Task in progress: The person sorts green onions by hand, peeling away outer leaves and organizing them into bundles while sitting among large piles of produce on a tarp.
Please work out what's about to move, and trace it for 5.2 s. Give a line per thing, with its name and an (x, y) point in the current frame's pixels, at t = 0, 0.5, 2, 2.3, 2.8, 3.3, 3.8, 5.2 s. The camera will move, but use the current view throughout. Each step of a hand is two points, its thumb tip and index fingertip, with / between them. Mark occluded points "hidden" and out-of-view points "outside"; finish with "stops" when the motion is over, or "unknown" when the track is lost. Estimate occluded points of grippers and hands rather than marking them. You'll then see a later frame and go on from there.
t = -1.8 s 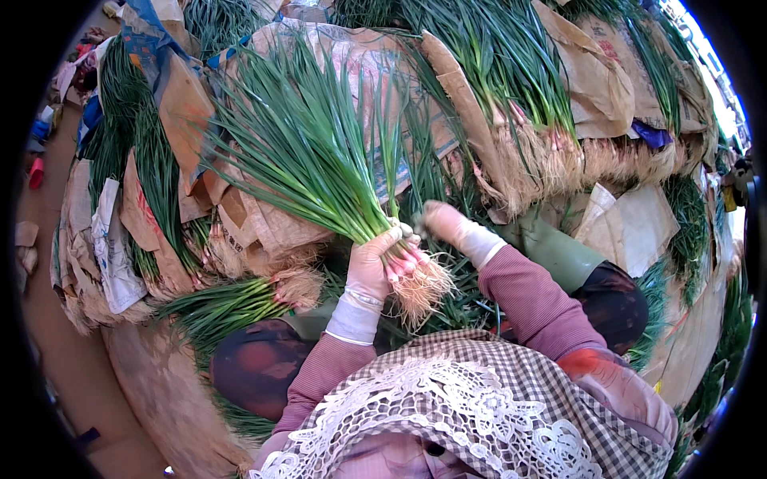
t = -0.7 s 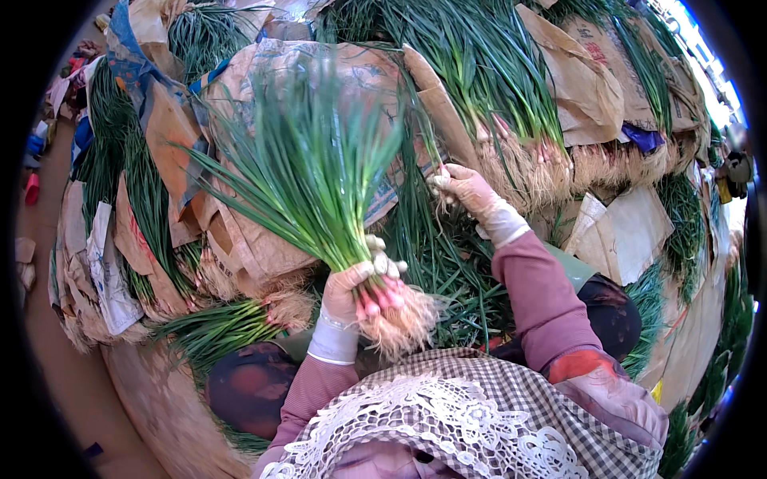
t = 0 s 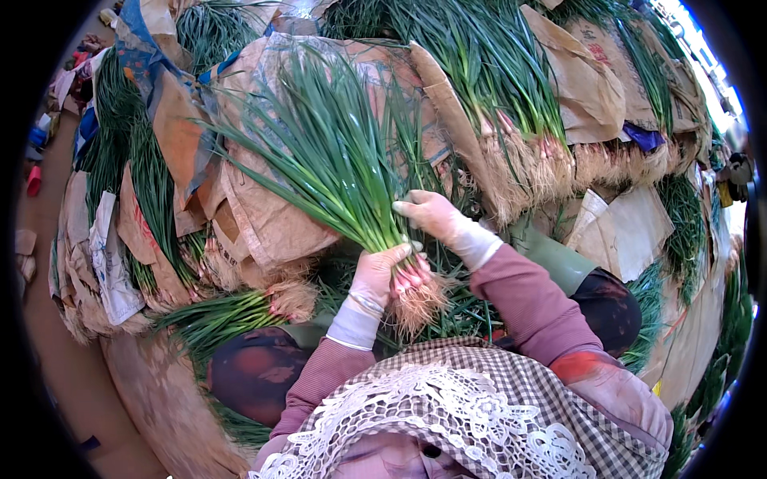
bunch of green onions: (351, 198) (367, 187) (361, 178) (407, 191) (396, 180) (348, 181) (335, 186) (356, 190)
small handful of green onions: hidden hidden (458, 124) (449, 176) hidden hidden hidden hidden
left hand: (407, 247)/(415, 247) (412, 248)/(419, 242) (412, 229)/(418, 215) (435, 252)/(442, 246) (416, 236)/(434, 224) (382, 241)/(407, 208) (382, 232)/(394, 216) (389, 244)/(415, 223)
right hand: (396, 206)/(398, 213) (458, 220)/(459, 217) (474, 184)/(470, 179) (441, 221)/(445, 236) (438, 269)/(436, 261) (519, 125)/(508, 110) (521, 182)/(530, 174) (436, 197)/(441, 195)

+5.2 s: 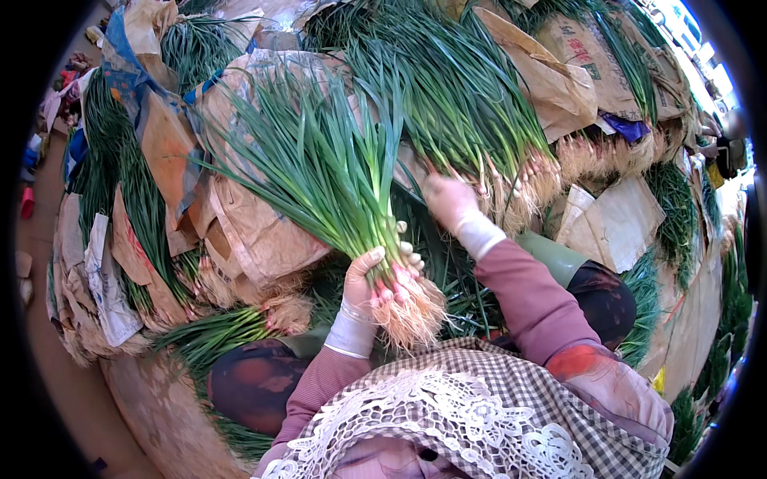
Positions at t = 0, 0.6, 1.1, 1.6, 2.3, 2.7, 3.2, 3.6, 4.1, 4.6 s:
bunch of green onions: (345, 201) (353, 197) (345, 199) (348, 207) (366, 203) (369, 196) (374, 194) (356, 194) (369, 195) (364, 197)
left hand: (380, 252)/(405, 230) (384, 247)/(407, 230) (365, 244)/(392, 231) (350, 250)/(382, 241) (394, 257)/(422, 249) (396, 243)/(418, 235) (396, 245)/(422, 238) (375, 238)/(406, 224) (390, 239)/(414, 233) (365, 238)/(407, 229)
right hand: (425, 203)/(430, 200) (413, 245)/(412, 251) (426, 255)/(428, 257) (398, 173)/(394, 184) (457, 181)/(462, 178) (432, 231)/(421, 225) (430, 252)/(439, 246) (475, 177)/(471, 179) (463, 252)/(469, 246) (447, 255)/(447, 253)

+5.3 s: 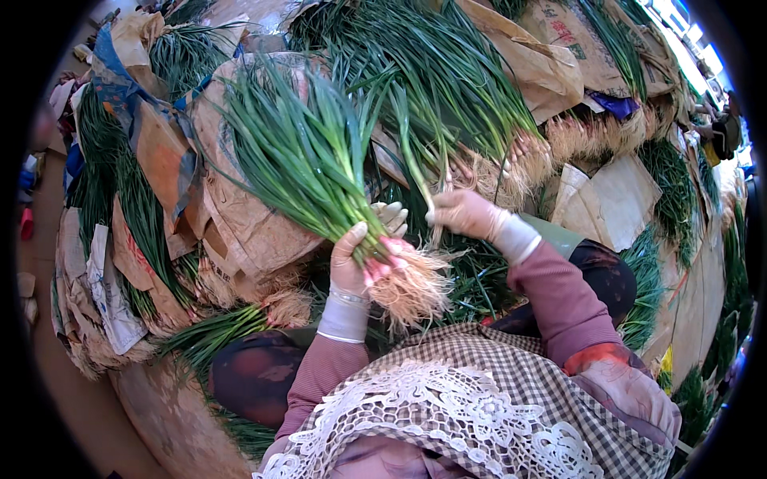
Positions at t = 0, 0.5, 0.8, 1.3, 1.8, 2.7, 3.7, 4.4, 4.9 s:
bunch of green onions: (321, 189) (330, 188) (342, 188) (351, 187) (312, 183) (350, 184) (353, 191) (339, 187) (355, 192)
single green onion: (409, 156) (399, 179) hidden hidden hidden hidden hidden hidden hidden
left hand: (361, 223)/(381, 203) (357, 225)/(383, 210) (365, 229)/(390, 211) (374, 228)/(399, 210) (304, 234)/(351, 196) (362, 223)/(390, 212) (365, 233)/(395, 218) (331, 229)/(377, 197) (361, 233)/(395, 221)
right hand: (428, 216)/(428, 217) (458, 240)/(462, 244) (457, 164)/(453, 167) (419, 267)/(416, 256) (420, 180)/(426, 170) (414, 246)/(404, 234) (399, 210)/(400, 211) (454, 170)/(448, 167) (437, 275)/(428, 263)

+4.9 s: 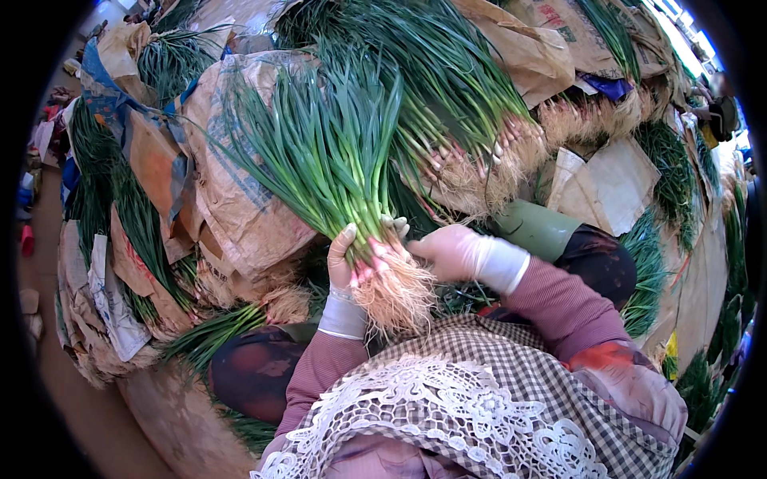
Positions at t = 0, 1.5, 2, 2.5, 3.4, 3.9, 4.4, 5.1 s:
bunch of green onions: (342, 186) (345, 180) (344, 182) (306, 188) (345, 179) (350, 183) (345, 182) (353, 181)
left hand: (349, 227)/(384, 212) (361, 217)/(399, 213) (350, 222)/(386, 209) (291, 235)/(336, 200) (350, 224)/(385, 207) (356, 227)/(386, 213) (343, 222)/(386, 213) (345, 218)/(393, 210)
right hand: (431, 266)/(421, 254) (414, 183)/(407, 206) (390, 263)/(393, 267) (437, 176)/(436, 165) (418, 183)/(423, 186) (398, 185)/(405, 181) (440, 156)/(451, 151) (402, 174)/(385, 192)

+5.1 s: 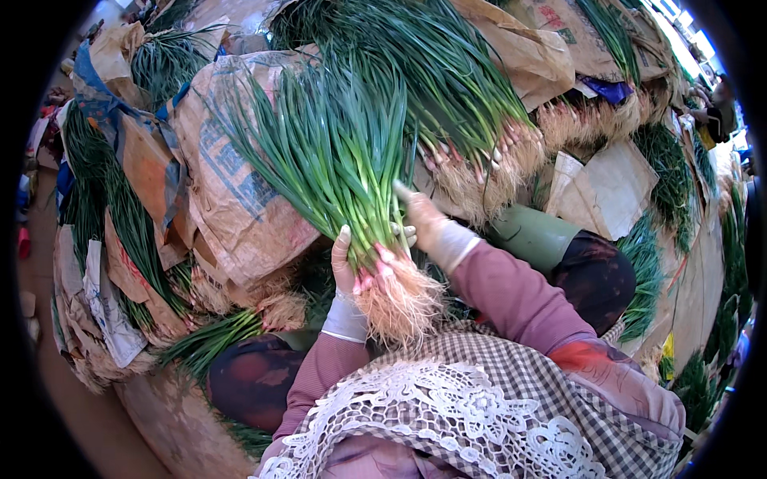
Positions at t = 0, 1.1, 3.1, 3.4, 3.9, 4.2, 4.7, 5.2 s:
bunch of green onions: (348, 189) (341, 190) (342, 192) (338, 196) (322, 191) (342, 193) (337, 192) (344, 191)
left hand: (340, 228)/(389, 219) (333, 226)/(378, 208) (340, 234)/(387, 218) (336, 234)/(382, 215) (316, 230)/(358, 198) (337, 232)/(383, 211) stops
right hand: (398, 180)/(381, 198) (414, 205)/(418, 203) (418, 268)/(406, 261) (411, 174)/(407, 177) (432, 155)/(429, 174) (399, 244)/(398, 259) (399, 192)/(400, 213) (385, 264)/(383, 272)

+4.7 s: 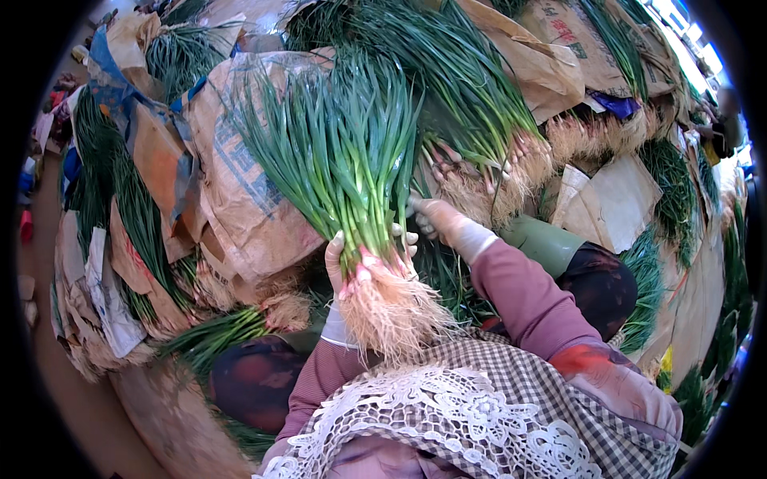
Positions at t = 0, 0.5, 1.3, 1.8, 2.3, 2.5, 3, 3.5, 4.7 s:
bunch of green onions: (350, 194) (357, 193) (360, 203) (369, 115) (337, 105) (348, 157) (178, 297) (216, 478) (277, 410)
left hand: (339, 233)/(389, 216) (344, 232)/(394, 220) (344, 220)/(377, 218) (385, 105)/(408, 92) (338, 65)/(361, 63) (354, 162)/(390, 157) (144, 396)/(160, 433) outside/(213, 465) (308, 411)/(314, 406)
right hand: (408, 197)/(408, 218) (391, 268)/(387, 276) (408, 225)/(384, 220) (528, 231)/(495, 237) (529, 295)/(532, 277) (543, 164)/(522, 134) (371, 304)/(344, 234) outside (259, 216)/(252, 205)

